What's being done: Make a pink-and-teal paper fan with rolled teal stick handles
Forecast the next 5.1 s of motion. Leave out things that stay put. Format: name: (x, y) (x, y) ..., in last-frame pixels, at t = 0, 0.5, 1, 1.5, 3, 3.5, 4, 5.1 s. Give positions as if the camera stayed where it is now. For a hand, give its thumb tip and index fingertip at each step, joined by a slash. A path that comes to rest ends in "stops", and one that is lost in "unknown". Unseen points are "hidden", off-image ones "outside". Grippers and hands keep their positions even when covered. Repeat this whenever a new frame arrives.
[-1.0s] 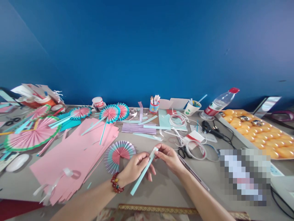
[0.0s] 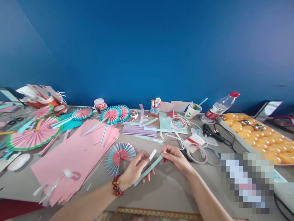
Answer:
rolled teal paper stick: (149, 170) (154, 176) (152, 174) (146, 174) (141, 176) (140, 176) (140, 177) hidden
left hand: (150, 158)/(149, 161) (151, 159)/(150, 164) (150, 156)/(150, 156) (154, 164)/(157, 167) (147, 164)/(149, 165) stops
right hand: (162, 154)/(164, 155) (164, 156)/(166, 158) (164, 159)/(164, 159) (162, 162)/(161, 161) (155, 159)/(151, 159) (155, 160)/(150, 159) (153, 162)/(151, 160) (155, 159)/(152, 159)

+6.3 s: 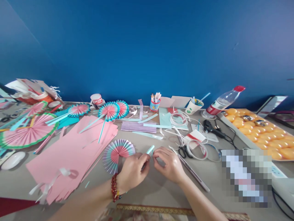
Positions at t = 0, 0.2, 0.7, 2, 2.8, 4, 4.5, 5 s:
rolled teal paper stick: hidden (137, 175) (152, 161) (158, 174) (147, 180) (148, 164) stops
rolled teal paper stick: (141, 162) (141, 164) (147, 159) (139, 169) stops
pleated pink, teal and lilac paper fan: (118, 155) (118, 155) (118, 155) (122, 150) (124, 156) (132, 134) stops
small white tape backing scrap: (153, 153) (161, 146) (174, 140) stops
left hand: (146, 162)/(149, 161) (147, 160)/(148, 160) (152, 159)/(151, 163) (124, 150)/(124, 150) (113, 153)/(110, 151) (118, 132)/(117, 131) stops
right hand: (156, 157)/(154, 160) (166, 148)/(165, 151) (158, 155)/(153, 153) (165, 156)/(165, 157) (140, 163)/(142, 167) (144, 151)/(146, 151) stops

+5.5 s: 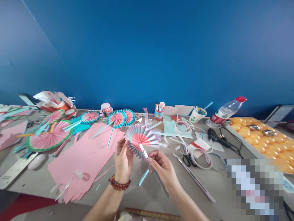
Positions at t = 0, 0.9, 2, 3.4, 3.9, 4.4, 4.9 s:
rolled teal paper stick: (154, 171) (153, 171) (149, 174) (147, 175) (152, 176) (154, 179) (167, 176)
pleated pink, teal and lilac paper fan: (140, 142) (141, 143) (146, 144) (151, 141) (149, 139) (148, 141) (143, 144)
left hand: (127, 141)/(124, 139) (128, 141)/(125, 139) (136, 144)/(134, 142) (141, 148)/(141, 145) (143, 150)/(141, 141) (143, 149)/(142, 143) (135, 146)/(133, 138)
right hand: (149, 157)/(150, 158) (149, 158)/(149, 156) (145, 156)/(143, 150) (149, 158)/(151, 158) (150, 156)/(153, 157) (151, 155)/(151, 155) (162, 149)/(157, 151)

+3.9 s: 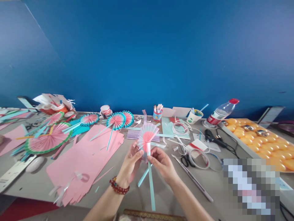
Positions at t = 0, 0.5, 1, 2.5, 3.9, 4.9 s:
rolled teal paper stick: (151, 176) (152, 178) (166, 174) (125, 180) hidden (125, 170)
rolled teal paper stick: (145, 175) (145, 175) (145, 175) (145, 175) (145, 175) (151, 165)
pleated pink, teal and lilac paper fan: (147, 139) (146, 142) (142, 144) (130, 148) (130, 148) (132, 150)
left hand: (142, 150)/(140, 142) (142, 149)/(141, 143) (135, 146)/(132, 138) (129, 162)/(129, 161) (123, 162)/(125, 164) (148, 170)/(146, 169)
right hand: (149, 156)/(152, 158) (150, 155)/(150, 156) (160, 149)/(156, 152) (133, 157)/(130, 157) (126, 155)/(129, 158) (159, 158)/(156, 156)

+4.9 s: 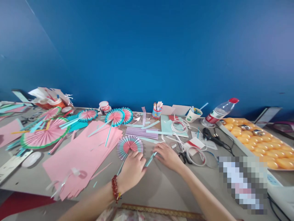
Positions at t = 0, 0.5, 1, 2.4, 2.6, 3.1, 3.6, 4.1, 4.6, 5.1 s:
rolled teal paper stick: (150, 161) (149, 163) (152, 163) (152, 161) (160, 176) (160, 168) (160, 168) (159, 169) (159, 169) (156, 166)
left hand: (145, 166)/(144, 165) (153, 162)/(153, 167) (155, 163)/(155, 169) (147, 157)/(149, 158) (146, 157)/(149, 165) (145, 160)/(151, 163) (146, 164)/(151, 164) (145, 165)/(150, 166) (146, 166)/(151, 168) (147, 164)/(152, 166)
right hand: (157, 154)/(154, 153) (159, 160)/(154, 161) (157, 161)/(158, 154) (157, 159)/(151, 158) (155, 160)/(150, 161) (156, 162)/(151, 163) (155, 162)/(152, 163) stops

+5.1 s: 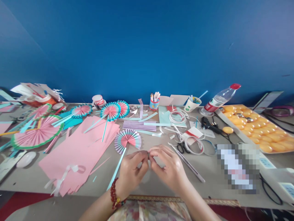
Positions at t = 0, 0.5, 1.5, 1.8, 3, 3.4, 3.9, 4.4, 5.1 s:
rolled teal paper stick: (154, 160) (153, 159) (154, 161) (155, 161) (155, 166) (155, 164) (152, 160) (153, 163) (151, 159)
left hand: (145, 158)/(150, 159) (145, 158)/(149, 158) (138, 148)/(140, 147) (131, 149)/(134, 148) (144, 163)/(150, 163) (147, 162)/(151, 162) (145, 156)/(144, 154) (145, 154)/(148, 154) (147, 153)/(148, 155)

